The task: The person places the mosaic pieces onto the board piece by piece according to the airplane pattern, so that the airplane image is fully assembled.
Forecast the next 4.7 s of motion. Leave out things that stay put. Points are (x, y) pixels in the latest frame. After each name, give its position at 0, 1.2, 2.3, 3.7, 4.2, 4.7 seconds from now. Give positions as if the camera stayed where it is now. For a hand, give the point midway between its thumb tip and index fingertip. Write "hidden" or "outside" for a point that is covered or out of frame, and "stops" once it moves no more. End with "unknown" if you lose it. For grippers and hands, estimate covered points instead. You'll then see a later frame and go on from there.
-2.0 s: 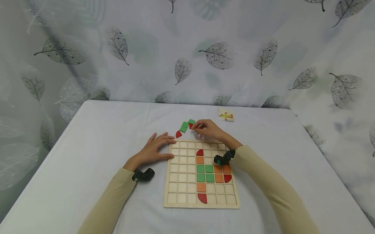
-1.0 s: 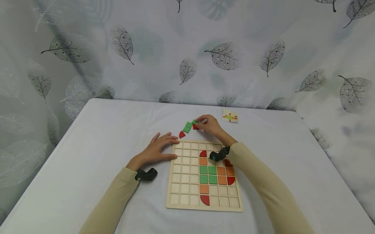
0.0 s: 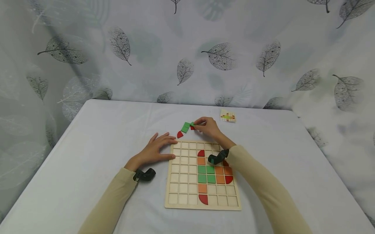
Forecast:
green square tile: (192, 124) (196, 131) (194, 144) (193, 165) (193, 169) (193, 169)
right hand: (196, 125) (200, 132) (197, 146) (197, 166) (196, 171) (194, 171)

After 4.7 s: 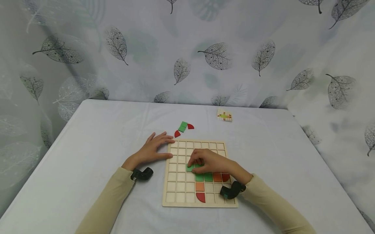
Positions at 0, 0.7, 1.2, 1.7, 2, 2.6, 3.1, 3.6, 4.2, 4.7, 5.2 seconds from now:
right hand: (191, 170) (191, 159) (192, 151) (189, 142) (188, 137) (186, 128) (185, 124) (186, 128) stops

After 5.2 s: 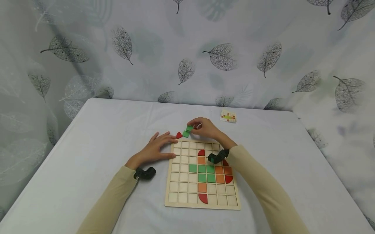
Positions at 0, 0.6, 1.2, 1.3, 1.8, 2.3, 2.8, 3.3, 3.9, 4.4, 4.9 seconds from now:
green square tile: (190, 129) (191, 134) (191, 140) (191, 142) (191, 149) (192, 156) (193, 165) (195, 173) (193, 177) stops
right hand: (191, 129) (193, 133) (193, 141) (193, 142) (193, 149) (194, 157) (195, 166) (196, 175) (195, 180) (193, 171) (193, 158)

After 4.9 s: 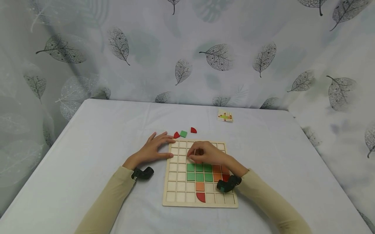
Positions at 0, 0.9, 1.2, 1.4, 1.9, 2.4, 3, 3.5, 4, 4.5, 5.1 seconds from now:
green square tile: (183, 134) (183, 134) (183, 134) (183, 134) (183, 134) (185, 134) (184, 141) (183, 150) (183, 160) (182, 169) (182, 176)
right hand: (190, 157) (188, 139) (187, 136) (186, 135) (185, 135) (186, 135) (185, 142) (185, 152) (183, 161) (183, 171) (182, 179)

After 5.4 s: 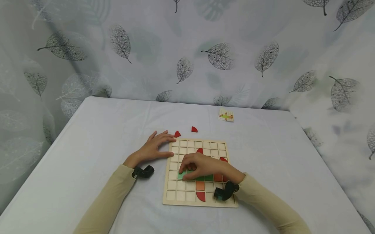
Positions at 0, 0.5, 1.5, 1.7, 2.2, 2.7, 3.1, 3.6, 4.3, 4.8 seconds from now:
red quarter-circle tile: (195, 129) (195, 129) (195, 129) (195, 129) (194, 130) (193, 129) (193, 130) (192, 134) (188, 145) (184, 156)
right hand: (183, 177) (184, 166) (191, 140) (193, 135) (194, 132) (195, 132) (195, 132) (194, 136) (190, 147) (185, 158)

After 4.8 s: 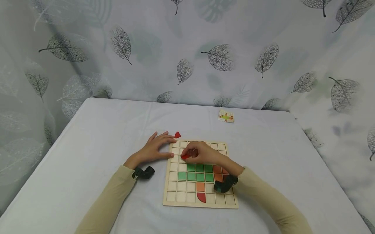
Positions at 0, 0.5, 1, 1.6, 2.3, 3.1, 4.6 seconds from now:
red quarter-circle tile: (185, 157) (183, 166) stops
right hand: (186, 158) (184, 169) (184, 170) (182, 165) (181, 145) (179, 135) (185, 136)

